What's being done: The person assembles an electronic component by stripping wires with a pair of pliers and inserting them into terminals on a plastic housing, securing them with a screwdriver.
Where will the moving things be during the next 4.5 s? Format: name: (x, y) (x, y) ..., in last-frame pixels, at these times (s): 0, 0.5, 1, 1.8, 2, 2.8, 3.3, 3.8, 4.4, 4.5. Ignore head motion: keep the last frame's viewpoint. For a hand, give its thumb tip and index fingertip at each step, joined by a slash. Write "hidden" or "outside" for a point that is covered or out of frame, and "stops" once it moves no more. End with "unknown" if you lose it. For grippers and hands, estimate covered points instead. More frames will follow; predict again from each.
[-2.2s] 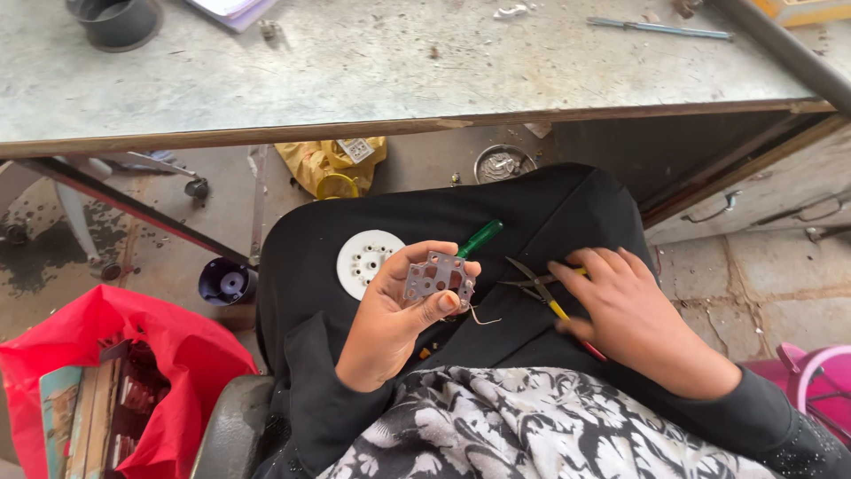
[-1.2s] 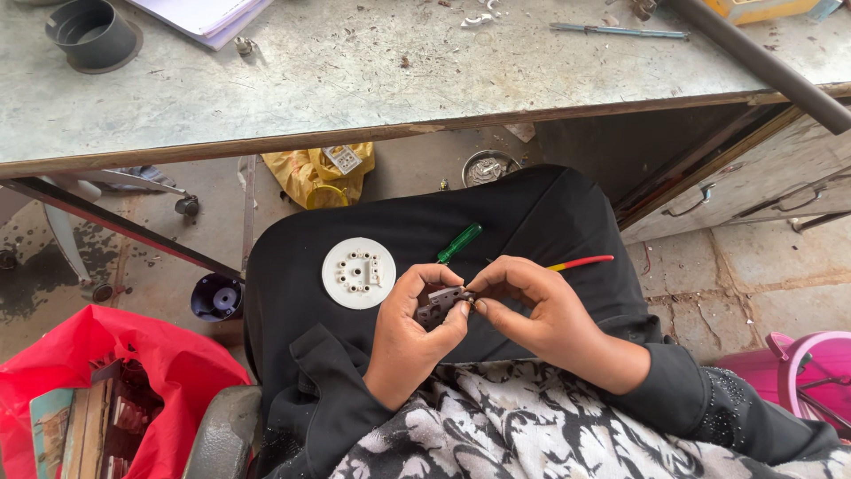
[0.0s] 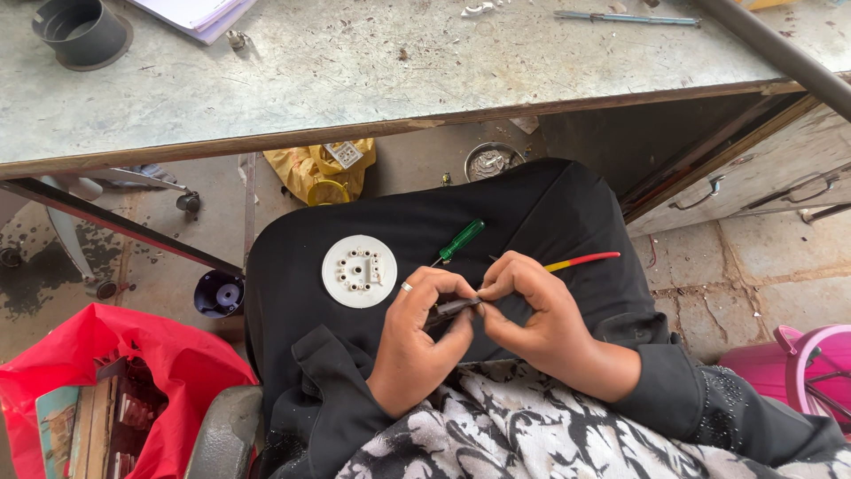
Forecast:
dark plastic terminal housing: (449, 310) (453, 309) (449, 308) (450, 308) (447, 307) (454, 289) (460, 288) (474, 297) (495, 273) (497, 276)
pliers with red and yellow handles: (551, 267) (551, 267) (551, 267) (551, 267) (551, 267) (551, 267) (551, 267) (551, 267) (582, 332) (597, 331)
left hand: (468, 316)/(466, 297) (469, 319)/(468, 295) (469, 312)/(467, 298) (471, 312)/(470, 295) (466, 312)/(467, 295) (453, 295)/(453, 263) (458, 307)/(460, 266) (475, 326)/(473, 265) (466, 250)/(513, 229) (455, 239)/(529, 241)
right hand: (487, 312)/(494, 301) (488, 312)/(482, 299) (489, 312)/(491, 301) (484, 311)/(485, 298) (490, 319)/(481, 299) (493, 307)/(478, 286) (493, 304)/(485, 306) (506, 325)/(502, 311) (596, 394)/(619, 310) (611, 390)/(633, 310)

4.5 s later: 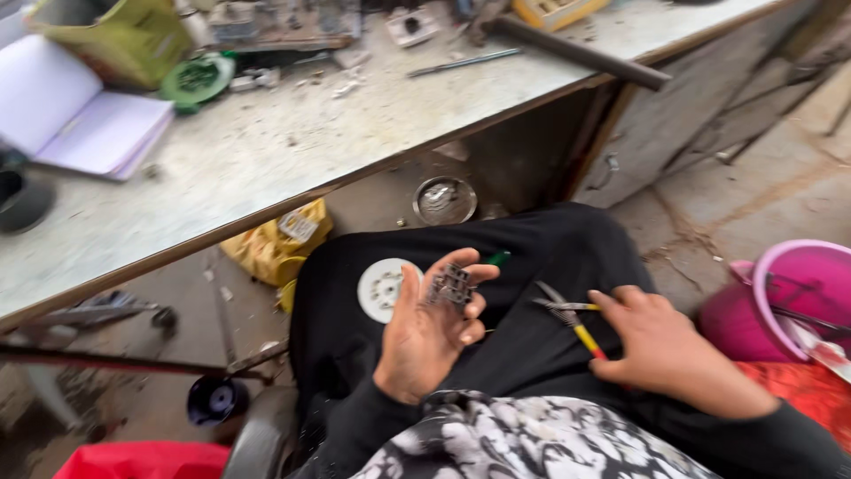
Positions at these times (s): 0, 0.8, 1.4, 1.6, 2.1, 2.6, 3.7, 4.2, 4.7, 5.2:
dark plastic terminal housing: (449, 289) (463, 316) (457, 333) (448, 334) (443, 331) (445, 330) (413, 310) (414, 312) (425, 313) (432, 320)
pliers with red and yellow handles: (572, 317) (545, 336) (513, 314) (501, 314) (502, 304) (513, 305) (517, 309) (493, 298) (519, 287) (541, 267)
left hand: (403, 267)/(469, 252) (420, 274)/(498, 271) (409, 291)/(490, 276) (399, 291)/(476, 279) (397, 284)/(478, 270) (399, 281)/(486, 268) (420, 297)/(419, 275) (393, 296)/(414, 273) (439, 312)/(438, 282) (448, 312)/(449, 301)
right hand: (596, 366)/(593, 288) (571, 356)/(560, 296) (533, 326)/(519, 280) (524, 329)/(501, 281) (522, 318)/(504, 270) (533, 325)/(516, 273) (528, 344)/(503, 309) (506, 318)/(484, 273) (487, 314)/(477, 275) (474, 328)/(469, 318)

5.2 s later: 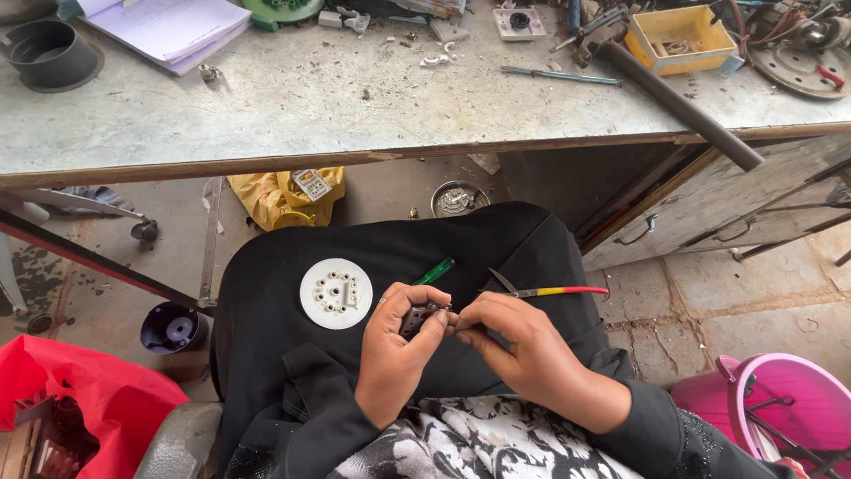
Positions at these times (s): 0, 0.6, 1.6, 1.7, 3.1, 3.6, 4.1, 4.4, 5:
dark plastic terminal housing: (423, 319) (440, 316) (429, 320) (431, 321) (459, 332) (449, 338) (469, 332) (480, 335) (491, 338)
left hand: (441, 316)/(446, 304) (456, 321)/(460, 299) (437, 326)/(440, 311) (441, 328)/(444, 313) (473, 346)/(479, 329) (475, 350)/(478, 335) (486, 342)/(486, 322) (487, 346)/(488, 316) (497, 343)/(500, 326)
right hand: (464, 340)/(463, 329) (477, 319)/(467, 309) (478, 334)/(475, 324) (481, 337)/(480, 328) (504, 356)/(510, 351) (488, 351)/(498, 345) (510, 349)/(492, 329) (515, 352)/(502, 340) (506, 349)/(512, 336)

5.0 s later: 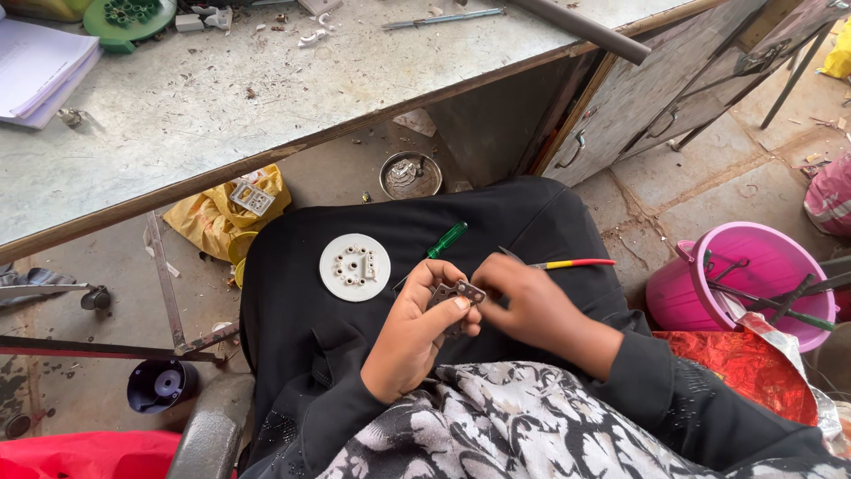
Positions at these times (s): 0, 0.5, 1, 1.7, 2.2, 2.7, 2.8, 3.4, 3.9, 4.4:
dark plastic terminal housing: (460, 295) (453, 291) (454, 292) (449, 275) (472, 268) (472, 275) (469, 277) (346, 145) (356, 30) (356, 30)
pliers with red and yellow handles: (548, 265) (548, 265) (548, 265) (548, 265) (548, 265) (548, 265) (548, 265) (493, 268) (490, 280) (537, 235)
left hand: (461, 298)/(461, 281) (467, 295)/(466, 282) (469, 297)/(471, 283) (425, 275)/(446, 248) (446, 289)/(452, 266) (444, 302)/(442, 286) (441, 303)/(437, 291) (336, 157)/(327, 145) (264, 288)/(249, 285) (232, 239)/(243, 250)
right hand: (475, 302)/(477, 288) (487, 296)/(481, 284) (493, 287)/(488, 279) (473, 286)/(462, 272) (495, 268)/(486, 259) (484, 280)/(479, 271) (481, 281)/(475, 270) (465, 266)/(454, 240) (476, 276)/(466, 254) (434, 249)/(428, 241)

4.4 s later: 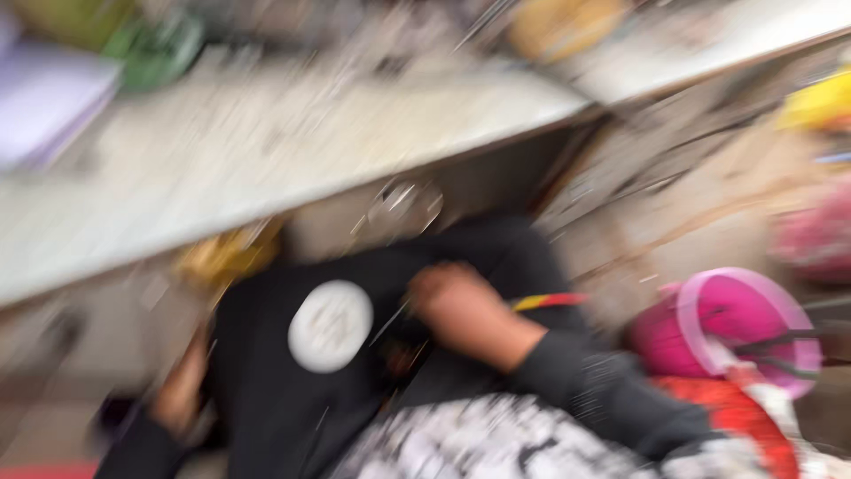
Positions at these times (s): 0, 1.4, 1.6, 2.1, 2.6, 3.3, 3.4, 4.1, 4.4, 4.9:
pliers with red and yellow handles: (535, 302) (519, 233) (516, 127) (526, 94) (534, 94) stops
green-handled screwdriver: hidden (546, 239) (538, 140) (534, 118) (505, 56) stops
bunch of short coloured wires with terminals: (400, 397) (400, 397) (400, 397) (400, 397) (400, 397) (400, 397) (400, 397) (400, 397) (400, 397) (390, 380)
left hand: (222, 298)/(231, 305) (301, 283)/(291, 274) (312, 285)/(303, 272) (322, 288)/(319, 269) (322, 299)/(323, 277) (404, 422)/(390, 396) (422, 421)/(410, 393) (418, 429)/(426, 420) (383, 439)/(367, 440) (389, 377)/(387, 370)
right hand: (433, 314)/(428, 305) (536, 284)/(551, 221) (527, 169)/(557, 112) (519, 118)/(548, 72) (355, 340)/(344, 338) (392, 367)/(381, 359) (394, 369)/(384, 359) (423, 383)/(408, 376) (412, 402)/(392, 403) (429, 328)/(420, 311)

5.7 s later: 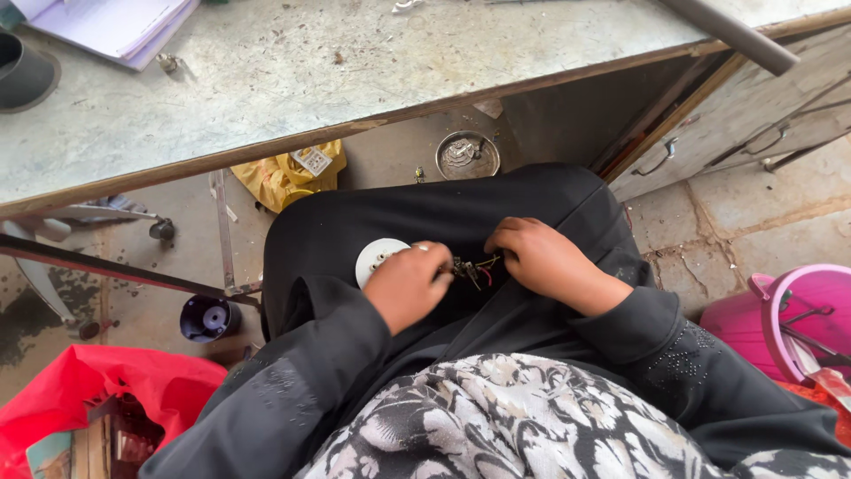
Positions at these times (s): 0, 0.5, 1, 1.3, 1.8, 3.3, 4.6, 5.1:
bunch of short coloured wires with terminals: (472, 270) (461, 268) (451, 271) (446, 272) (456, 268) (441, 281) (450, 266) (444, 281)
left hand: (444, 277)/(442, 269) (426, 268)/(435, 264) (425, 261)/(433, 246) (422, 265)/(426, 247) (444, 266)/(449, 258) (432, 263)/(431, 271) (419, 249)/(425, 242) (433, 270)/(440, 260)
right hand: (508, 259)/(491, 253) (486, 269)/(491, 264) (470, 267)/(470, 255) (467, 269)/(467, 262) (458, 263)/(452, 247) (458, 273)/(456, 264) (473, 257)/(470, 248) (450, 272)/(441, 277)

